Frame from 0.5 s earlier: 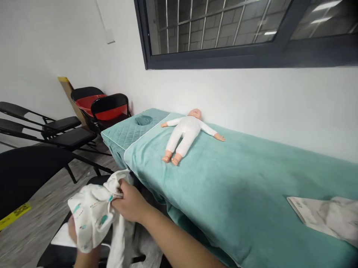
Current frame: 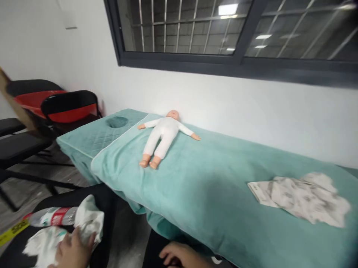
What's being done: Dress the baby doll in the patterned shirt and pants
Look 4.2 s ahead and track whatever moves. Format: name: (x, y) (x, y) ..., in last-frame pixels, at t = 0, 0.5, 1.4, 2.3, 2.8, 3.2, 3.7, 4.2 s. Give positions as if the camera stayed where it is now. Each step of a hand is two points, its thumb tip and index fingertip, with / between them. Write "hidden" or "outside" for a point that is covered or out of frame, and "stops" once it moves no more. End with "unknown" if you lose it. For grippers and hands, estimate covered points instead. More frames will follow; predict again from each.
cream patterned baby shirt: (305, 198) (346, 201) outside outside outside outside (326, 230) outside
cream patterned baby pants: (264, 194) (264, 194) (272, 203) (259, 178) (248, 217) (214, 203) (239, 214) hidden
white baby clothes with teal print: (78, 225) (95, 210) stops
right hand: outside/(159, 260) (319, 213)/(318, 198) (352, 182)/(335, 172) outside (253, 206)/(247, 186) (271, 208)/(276, 194) (322, 202)/(315, 202) unknown

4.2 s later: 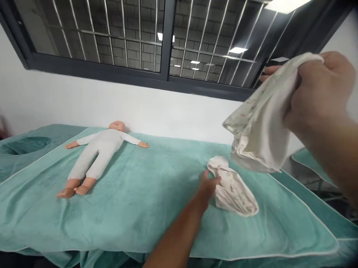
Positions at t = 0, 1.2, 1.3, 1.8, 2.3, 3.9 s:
cream patterned baby shirt: (266, 119) (153, 189) (150, 212) (158, 165) (172, 193) (163, 173)
right hand: (297, 73)/(294, 68) (172, 169)/(164, 171) (165, 173)/(164, 174) (204, 157)/(196, 156) (197, 161)/(198, 161) (165, 160)/(169, 154)

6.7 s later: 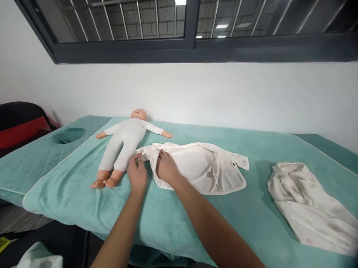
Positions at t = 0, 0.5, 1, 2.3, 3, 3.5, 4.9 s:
cream patterned baby shirt: (196, 167) (189, 165) (189, 166) (189, 162) (189, 163) (187, 163) (195, 173)
left hand: (141, 158)/(143, 154) (166, 180)/(172, 177) (163, 173)/(167, 167) (148, 169)/(147, 169) (143, 170)/(142, 168) (140, 171)/(138, 168) (118, 158)/(118, 156)
right hand: (152, 164)/(152, 157) (191, 160)/(194, 151) (184, 155)/(183, 149) (230, 189)/(222, 187) (196, 178)/(203, 167) (196, 158)/(203, 151) (174, 147)/(170, 148)

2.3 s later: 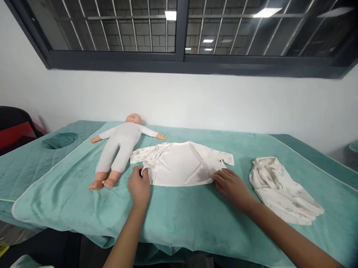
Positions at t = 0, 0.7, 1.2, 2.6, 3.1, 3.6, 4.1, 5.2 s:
baby doll: (125, 136) (125, 136) (125, 136) (125, 136) (126, 133) (132, 126) (193, 156) (195, 160)
cream patterned baby shirt: (182, 164) (182, 164) (180, 165) (188, 174) (188, 174) (188, 174) (188, 174) (169, 179)
left hand: (144, 169)/(144, 169) (140, 170)/(139, 168) (137, 171)/(136, 168) (117, 158)/(116, 157) (115, 136)/(123, 141) (119, 133)/(128, 134) (192, 172)/(189, 165) (155, 149)/(154, 149)
right hand: (217, 182)/(211, 181) (189, 175)/(194, 165) (189, 157)/(194, 151) (169, 147)/(165, 149) (136, 122)/(139, 126) (138, 106)/(137, 113) (194, 134)/(190, 137) (161, 147)/(160, 145)

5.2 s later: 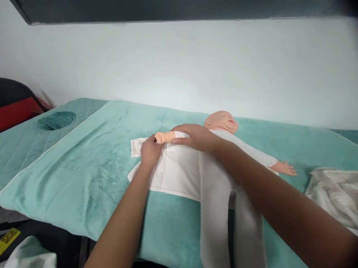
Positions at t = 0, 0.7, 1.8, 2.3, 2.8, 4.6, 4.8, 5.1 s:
baby doll: (225, 167) (223, 159) (216, 152) (202, 163) (199, 164) (177, 154) (179, 156) (186, 159)
cream patterned baby shirt: (178, 171) (175, 173) (172, 168) (224, 180) (174, 154) (208, 168) (219, 170) (212, 172)
left hand: (164, 140)/(162, 140) (167, 143)/(166, 138) (170, 136)/(168, 137) (220, 136)/(217, 127) (182, 188)/(178, 175) (220, 141)/(221, 141) (228, 144)/(228, 137) (229, 138)/(230, 135)
right hand: (173, 141)/(171, 137) (172, 142)/(174, 139) (231, 143)/(225, 144) (213, 157)/(209, 153) (218, 155)/(210, 154) (270, 136)/(262, 145) (281, 136)/(256, 135) (254, 162)/(233, 138)

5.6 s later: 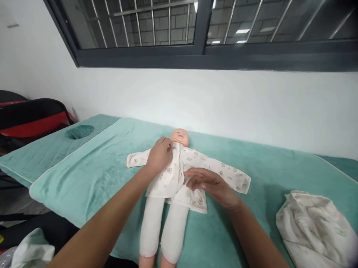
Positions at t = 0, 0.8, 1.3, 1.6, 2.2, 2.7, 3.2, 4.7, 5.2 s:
cream patterned baby shirt: (182, 171) (173, 169) (173, 170) (178, 171) (173, 171) (169, 168) (170, 169) stops
white baby clothes with teal print: (32, 250) (32, 250) (32, 250) (32, 250) (32, 250) (32, 250) (32, 250) outside hidden
left hand: (168, 150)/(173, 150) (129, 158)/(133, 150) (126, 153)/(131, 145) (127, 155)/(132, 150) (124, 159)/(129, 151) (151, 187)/(157, 182) (162, 197)/(162, 201) outside unknown
right hand: (200, 183)/(189, 171) (182, 153)/(187, 157) (181, 153)/(182, 150) (209, 177)/(206, 174) (178, 201)/(182, 193) (175, 200)/(175, 203) (178, 209)/(177, 196) unknown

